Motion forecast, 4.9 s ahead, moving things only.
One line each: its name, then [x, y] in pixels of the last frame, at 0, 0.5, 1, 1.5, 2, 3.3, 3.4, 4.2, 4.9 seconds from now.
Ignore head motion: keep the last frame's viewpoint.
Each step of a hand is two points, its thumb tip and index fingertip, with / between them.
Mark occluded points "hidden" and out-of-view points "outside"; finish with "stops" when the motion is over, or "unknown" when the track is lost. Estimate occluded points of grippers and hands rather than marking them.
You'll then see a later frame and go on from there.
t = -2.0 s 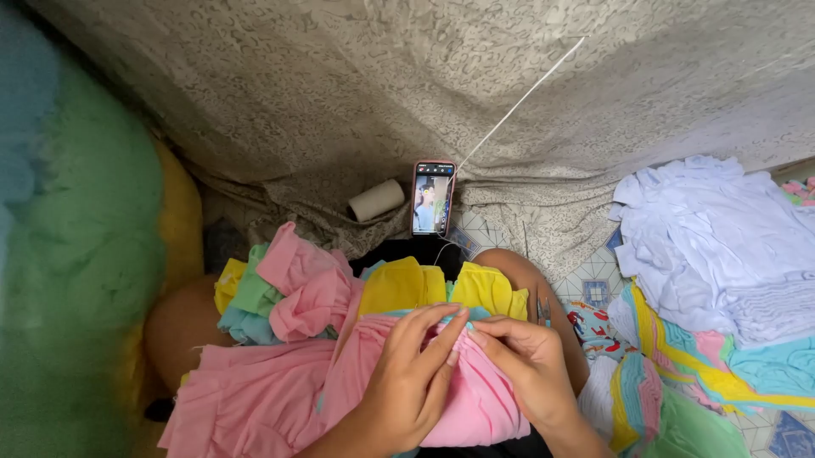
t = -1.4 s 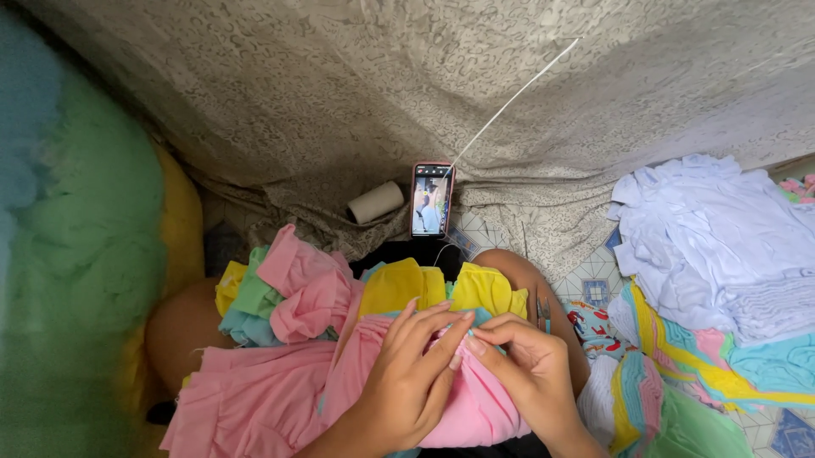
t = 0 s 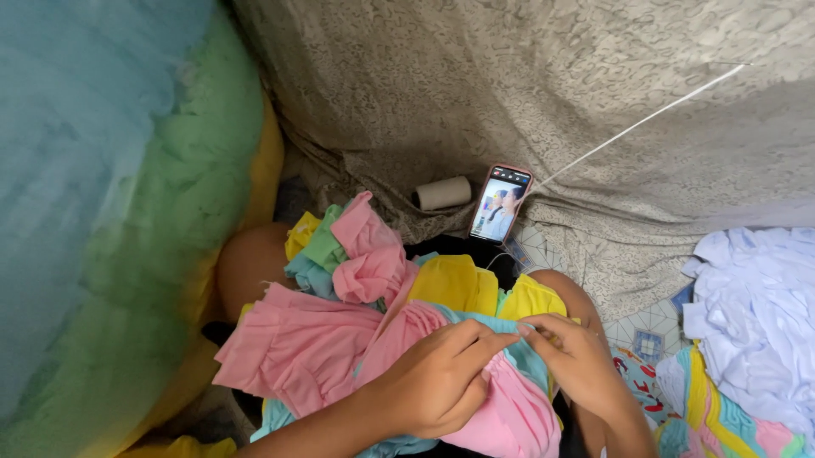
right hand: [525, 331]/[515, 331] [527, 337]/[527, 329] [525, 353]/[527, 343] [529, 359]/[522, 342] [546, 347]/[517, 351] [531, 336]/[537, 322] [528, 341]/[539, 319] [520, 360]/[525, 335] [513, 340]/[499, 329]

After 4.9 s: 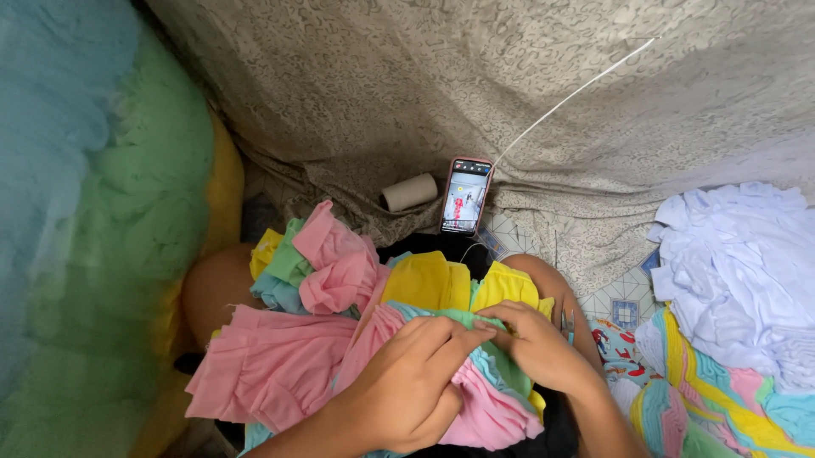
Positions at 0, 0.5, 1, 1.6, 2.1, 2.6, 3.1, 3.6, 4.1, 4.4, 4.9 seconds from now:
left hand: [445, 375]/[489, 335] [445, 376]/[487, 338] [456, 372]/[490, 319] [447, 362]/[482, 318] [443, 361]/[477, 313] [445, 365]/[478, 317] [430, 380]/[476, 339] [419, 385]/[467, 338] [425, 370]/[468, 321] [430, 366]/[469, 319] [445, 369]/[472, 313]
right hand: [488, 330]/[475, 320] [496, 327]/[490, 317] [491, 349]/[494, 306] [493, 338]/[494, 302] [482, 340]/[507, 282] [512, 343]/[506, 285] [488, 303]/[472, 300] [480, 319]/[470, 310] [473, 329]/[500, 271] [471, 338]/[492, 274] [480, 346]/[493, 291]

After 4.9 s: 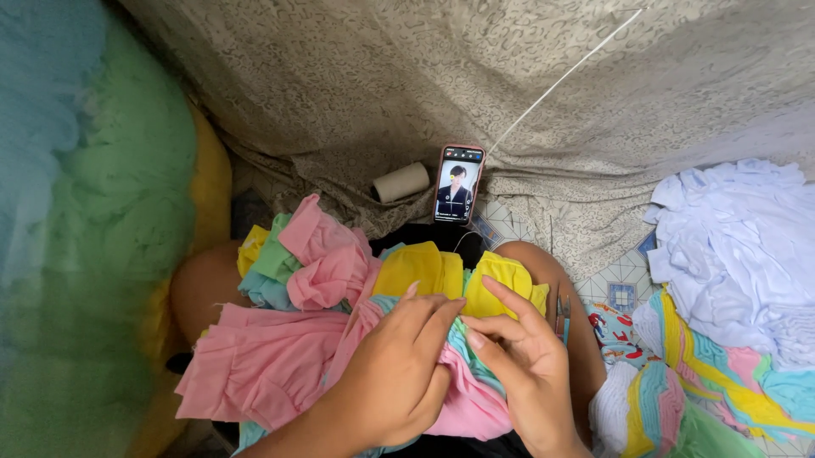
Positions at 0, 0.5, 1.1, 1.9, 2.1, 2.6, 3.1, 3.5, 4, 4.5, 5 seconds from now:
stack of pastel garments: [415, 345] [423, 344] [429, 341] [424, 341] [426, 339] [423, 339] [422, 333] [426, 318] [426, 306] [426, 326] [428, 330]
left hand: [438, 361]/[464, 304] [418, 384]/[470, 328] [401, 366]/[451, 304] [424, 363]/[465, 305] [434, 362]/[474, 303] [434, 357]/[463, 299] [434, 356]/[472, 312] [430, 352]/[477, 306] [441, 357]/[467, 311] [411, 376]/[475, 319] [426, 366]/[473, 317]
right hand: [474, 336]/[487, 280] [458, 286]/[439, 279] [490, 296]/[475, 289] [500, 301]/[496, 291] [474, 315]/[492, 261] [466, 319]/[478, 262] [499, 282]/[468, 277] [505, 197]/[502, 181] [510, 185]/[517, 157] [466, 305]/[460, 301] [507, 306]/[497, 295]

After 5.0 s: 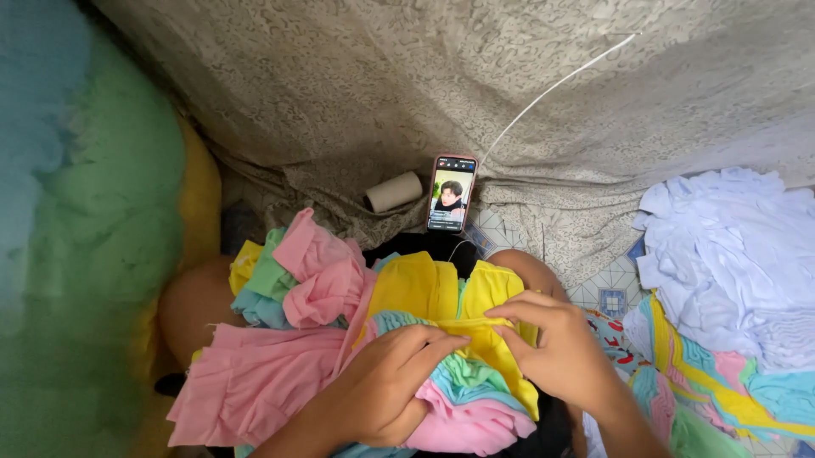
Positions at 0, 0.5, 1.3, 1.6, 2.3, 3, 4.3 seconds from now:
left hand: [416, 395]/[463, 344] [414, 388]/[456, 330] [412, 376]/[451, 319] [413, 369]/[456, 326] [436, 437]/[469, 387] [419, 400]/[467, 328] [431, 364]/[472, 316]
right hand: [497, 327]/[486, 317] [460, 349]/[463, 307] [477, 341]/[464, 298] [483, 347]/[469, 301] [433, 342]/[429, 341] [460, 338]/[474, 277] [489, 318]/[466, 291]

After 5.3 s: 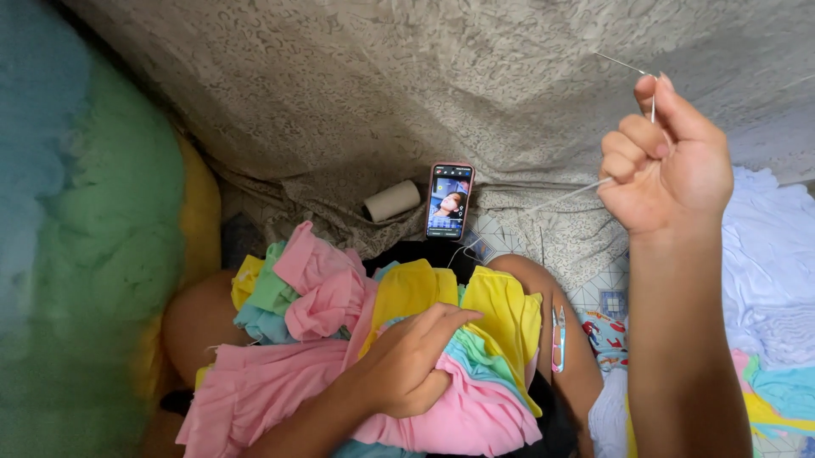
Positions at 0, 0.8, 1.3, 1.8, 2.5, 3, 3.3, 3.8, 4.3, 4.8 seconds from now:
needle with white string: [627, 65] [478, 412] [466, 428] [462, 422] [466, 417] [465, 412] [468, 407] [469, 407] [472, 401] [474, 403]
left hand: [439, 369]/[478, 316] [449, 354]/[473, 294] [446, 358]/[476, 298] [448, 364]/[478, 299] [453, 380]/[483, 315] [453, 383]/[482, 319] [451, 382]/[481, 317] [451, 378]/[480, 314] [454, 384]/[484, 322] [458, 389]/[489, 328]
right hand: [660, 82]/[650, 91] [485, 413]/[475, 423] [465, 430]/[458, 439] [458, 432]/[453, 436] [461, 424]/[455, 429] [463, 423]/[457, 424] [467, 415]/[465, 421] [470, 410]/[470, 414] [474, 404]/[477, 403] [483, 408]/[479, 407]

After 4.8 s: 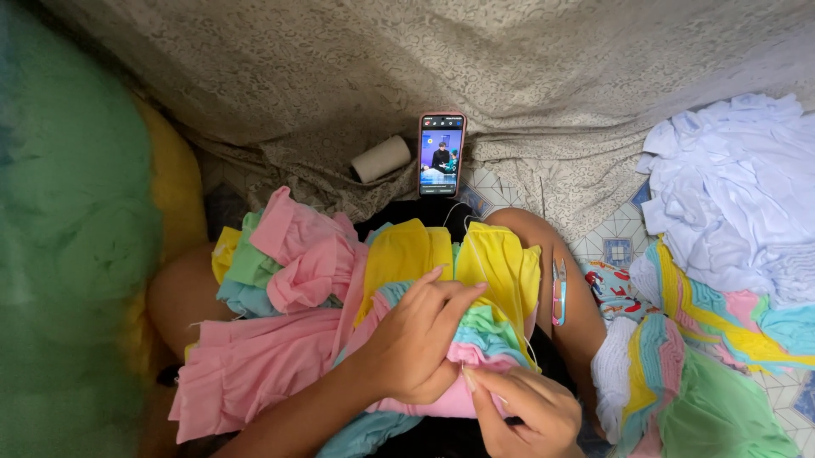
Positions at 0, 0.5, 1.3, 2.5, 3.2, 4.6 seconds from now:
needle with white string: [466, 366] [470, 369] [462, 355] [482, 348] [470, 324] [469, 275]
left hand: [451, 352]/[481, 288] [452, 365]/[486, 300] [449, 351]/[474, 299] [442, 349]/[473, 297] [447, 337]/[470, 303] [436, 303]/[465, 271]
right hand: [477, 369]/[472, 369] [488, 368]/[480, 371] [472, 350]/[470, 351] [465, 352]/[475, 322] [466, 329]/[471, 312] [475, 281]/[471, 279]

